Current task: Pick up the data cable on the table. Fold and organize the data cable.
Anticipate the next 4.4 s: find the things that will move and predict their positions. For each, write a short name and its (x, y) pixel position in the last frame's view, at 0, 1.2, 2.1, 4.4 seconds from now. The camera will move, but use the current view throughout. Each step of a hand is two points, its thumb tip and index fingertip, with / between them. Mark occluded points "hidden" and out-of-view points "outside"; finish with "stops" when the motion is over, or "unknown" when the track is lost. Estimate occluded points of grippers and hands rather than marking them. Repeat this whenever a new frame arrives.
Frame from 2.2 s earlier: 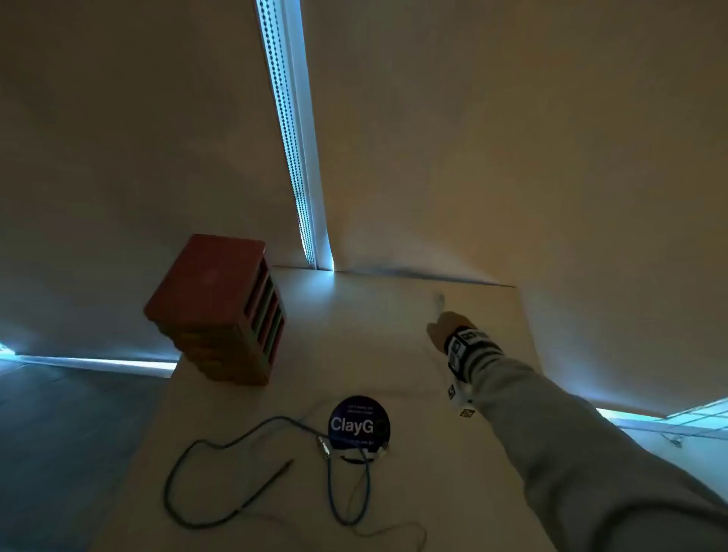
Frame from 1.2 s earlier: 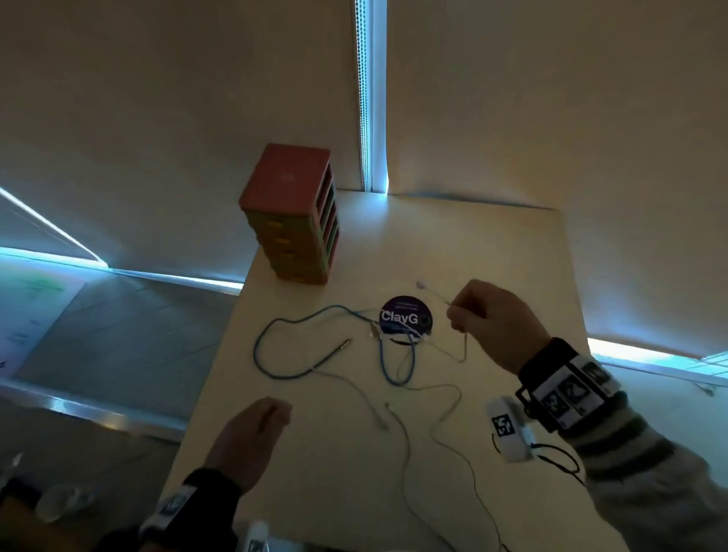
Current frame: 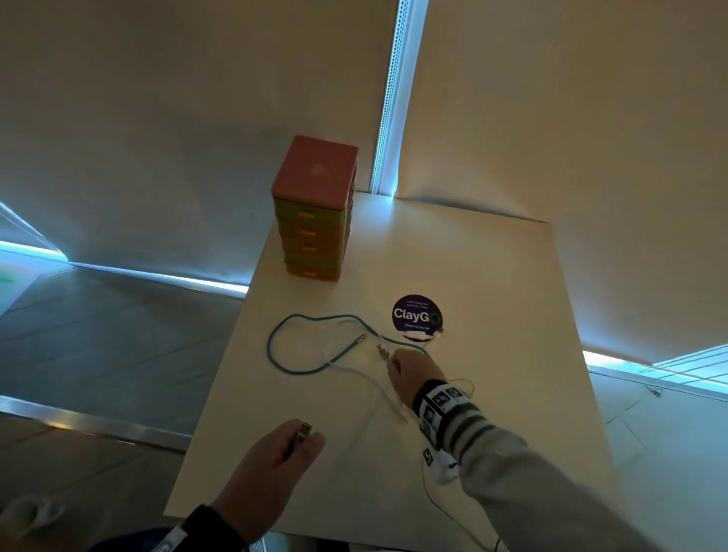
blue data cable: (324, 319) (376, 373) (412, 263) (351, 403)
white data cable: (336, 364) (408, 415) (432, 293) (392, 409)
thin beige data cable: (432, 501) (432, 501) (432, 501) (443, 468)
left hand: (321, 436)/(299, 458) (399, 329)/(417, 335) (392, 79)/(386, 139) (282, 373)/(285, 377)
right hand: (391, 360)/(398, 375) (448, 358)/(436, 372) (437, 312)/(437, 321) (425, 303)/(426, 318)

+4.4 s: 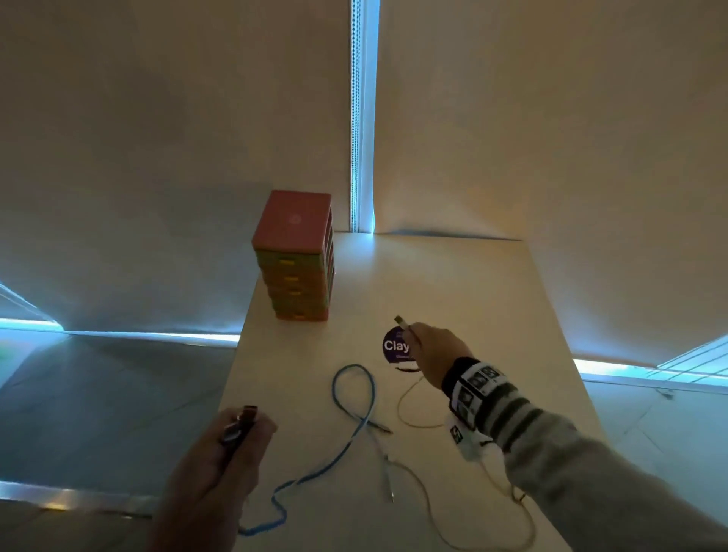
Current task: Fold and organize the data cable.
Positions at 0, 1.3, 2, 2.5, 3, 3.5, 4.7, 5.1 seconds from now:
blue data cable: (347, 444) (514, 396) (488, 337) (467, 287) (454, 339) (507, 472) (454, 329) (474, 370)
white data cable: (375, 444) (501, 397) (475, 346) (454, 303) (449, 330) (474, 420) (455, 335) (474, 367)
thin beige data cable: (438, 501) outside (626, 398) (587, 302) (506, 354) (611, 535) (514, 359) (539, 398)
left hand: (263, 420)/(269, 424) (544, 232)/(544, 260) unknown
right hand: (408, 333)/(411, 347) (518, 298)/(494, 320) unknown

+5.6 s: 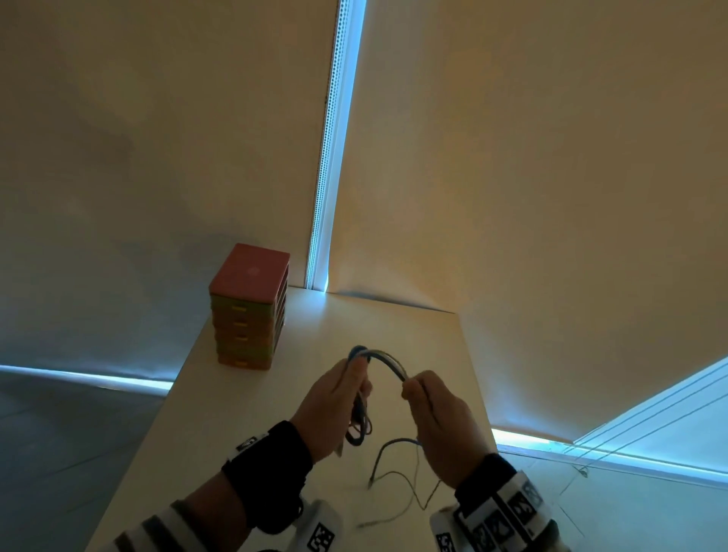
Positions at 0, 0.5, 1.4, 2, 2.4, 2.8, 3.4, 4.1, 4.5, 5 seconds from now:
blue data cable: (364, 370) (373, 393) (373, 402) (327, 341) (383, 383) (369, 376) (376, 376) (371, 414) (393, 384) (343, 361)
white data cable: (381, 359) (373, 393) (373, 402) (330, 368) (349, 375) (368, 381) (377, 382) (371, 414) (390, 384) (343, 361)
thin beige data cable: (387, 362) (375, 393) (378, 396) (339, 383) (411, 428) (396, 408) (377, 382) (387, 383) (393, 384) (343, 361)
left hand: (364, 358)/(370, 389) (363, 361)/(393, 368) (379, 354)/(404, 391) (339, 291)/(333, 322) (389, 394)/(378, 404) (375, 360)/(376, 394) (374, 366)/(392, 374) (386, 336)/(363, 367) (399, 403)/(412, 404) (346, 372)/(350, 391)
right hand: (405, 381)/(408, 402) (379, 406)/(357, 419) (362, 432)/(365, 437) (389, 421)/(391, 432) (393, 382)/(396, 394) (404, 359)/(401, 383) (366, 406)/(369, 417) (352, 426)/(364, 451) (378, 418)/(374, 440) (392, 451)/(383, 461)

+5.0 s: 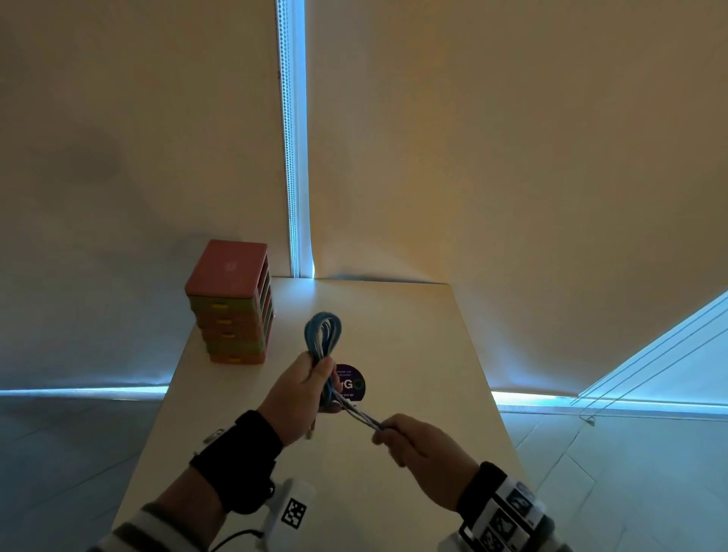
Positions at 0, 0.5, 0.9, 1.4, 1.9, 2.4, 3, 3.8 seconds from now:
blue data cable: (324, 347) (395, 444) (408, 411) (381, 388) (379, 369) (377, 389) (359, 378) (348, 375)
white data cable: (324, 347) (395, 444) (402, 411) (381, 388) (372, 372) (371, 389) (351, 381) (345, 376)
thin beige data cable: (324, 347) (395, 444) (408, 411) (389, 391) (379, 369) (377, 386) (359, 378) (348, 375)
left hand: (328, 358)/(334, 377) (375, 450)/(374, 453) (396, 424)/(403, 436) (372, 391)/(384, 404) (360, 379)/(373, 379) (357, 399)/(368, 369) (341, 394)/(353, 388) (362, 388)/(366, 396)
right hand: (382, 431)/(375, 441) (385, 416)/(380, 414) (408, 426)/(405, 427) (393, 399)/(393, 417) (382, 379)/(366, 404) (378, 405)/(367, 409) (354, 391)/(348, 413) (364, 400)/(355, 416)

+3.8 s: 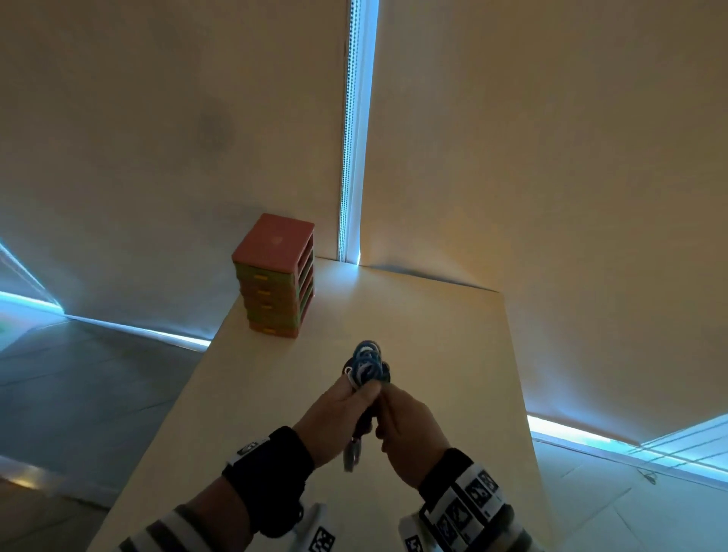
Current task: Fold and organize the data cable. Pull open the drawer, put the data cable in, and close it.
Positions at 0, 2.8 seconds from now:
blue data cable: (365, 366) (176, 398)
white data cable: (363, 366) (176, 398)
thin beige data cable: (365, 366) (176, 398)
small orange plastic drawer: (265, 293) (242, 307)
left hand: (377, 383)/(381, 391) (165, 400)/(171, 407)
right hand: (377, 395)/(366, 410) (240, 338)/(236, 345)

